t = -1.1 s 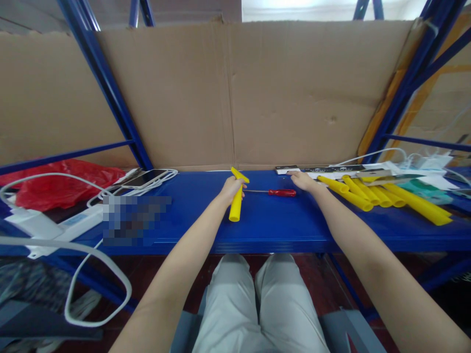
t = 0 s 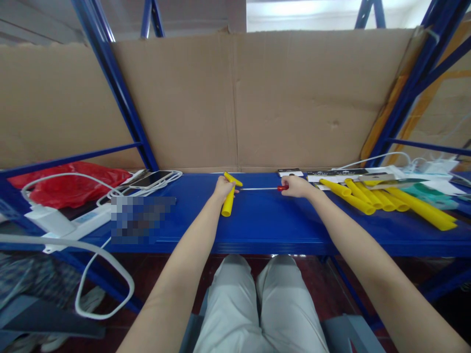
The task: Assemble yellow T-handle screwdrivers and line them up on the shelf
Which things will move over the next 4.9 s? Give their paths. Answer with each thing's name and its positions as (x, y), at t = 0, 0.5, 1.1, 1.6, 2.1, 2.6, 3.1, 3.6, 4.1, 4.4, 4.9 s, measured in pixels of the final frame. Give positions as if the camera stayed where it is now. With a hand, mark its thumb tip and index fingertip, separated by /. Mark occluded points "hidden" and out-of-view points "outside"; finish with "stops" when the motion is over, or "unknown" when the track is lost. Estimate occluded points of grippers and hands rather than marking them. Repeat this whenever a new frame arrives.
red-handled screwdriver: (278, 188) (279, 181) (279, 182) (280, 180) (281, 180) (281, 180) (282, 179) (282, 181) stops
right hand: (284, 191)/(282, 189) (282, 184)/(281, 184) (282, 185)/(281, 184) (282, 183)/(280, 181) (284, 182)/(283, 182) (284, 182)/(283, 182) (285, 182)/(284, 181) (286, 183)/(284, 179) (286, 186)/(285, 185) stops

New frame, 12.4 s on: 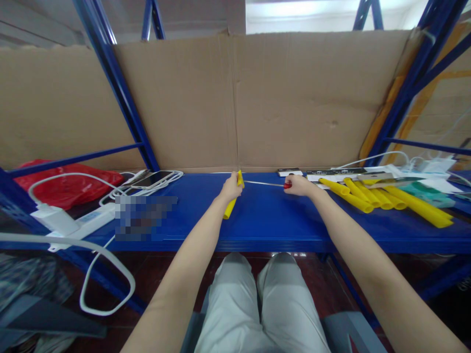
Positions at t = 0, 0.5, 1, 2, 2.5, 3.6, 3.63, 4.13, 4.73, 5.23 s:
yellow T-shaped handle: (233, 200) (235, 201) (244, 201) (247, 201) (246, 201) (245, 202) (245, 202) (246, 202) (253, 197) (278, 181)
red-handled screwdriver: (284, 185) (274, 194) (269, 193) stops
yellow plastic clamp plate: (241, 178) (244, 179) (257, 182) (260, 183) (259, 182) (260, 183) (260, 183) (260, 183) (265, 179) (286, 172)
left hand: (240, 185)/(240, 179) (244, 186)/(244, 179) (256, 190)/(258, 185) (259, 190)/(261, 186) (258, 190)/(260, 185) (258, 191)/(259, 185) (259, 191)/(260, 185) (259, 191)/(260, 185) (265, 183)/(263, 177) (284, 173)/(285, 172)
right hand: (286, 190)/(286, 189) (275, 199)/(276, 195) (262, 186)/(260, 184) (262, 184)/(265, 185) (265, 184)/(268, 184) (301, 185)/(300, 185) (301, 185)/(300, 185) (307, 181)/(303, 179) (293, 185)/(288, 186) (293, 188)/(284, 190)

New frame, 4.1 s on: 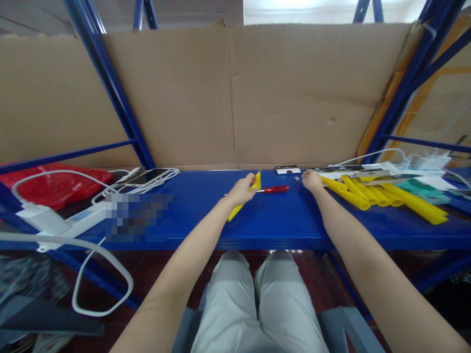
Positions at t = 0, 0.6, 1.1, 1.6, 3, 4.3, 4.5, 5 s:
yellow T-shaped handle: (243, 200) (251, 194) (276, 179) (274, 178) (235, 190) stops
thin metal blade: hidden hidden hidden hidden hidden (266, 183) (269, 176) (305, 174)
yellow plastic clamp plate: (258, 180) (262, 176) (284, 169) (284, 168) (258, 182) (261, 178) stops
left hand: (256, 188)/(257, 182) (262, 180)/(261, 174) (282, 170)/(283, 170) (280, 166)/(284, 165) (248, 187)/(258, 180) (252, 184)/(262, 182) stops
right hand: (304, 178)/(300, 177) (291, 183)/(285, 183) (291, 185)/(281, 188) (293, 185)/(283, 187) (292, 183)/(282, 180) (266, 185)/(267, 188) (272, 177)/(272, 179) (304, 175)/(305, 180)

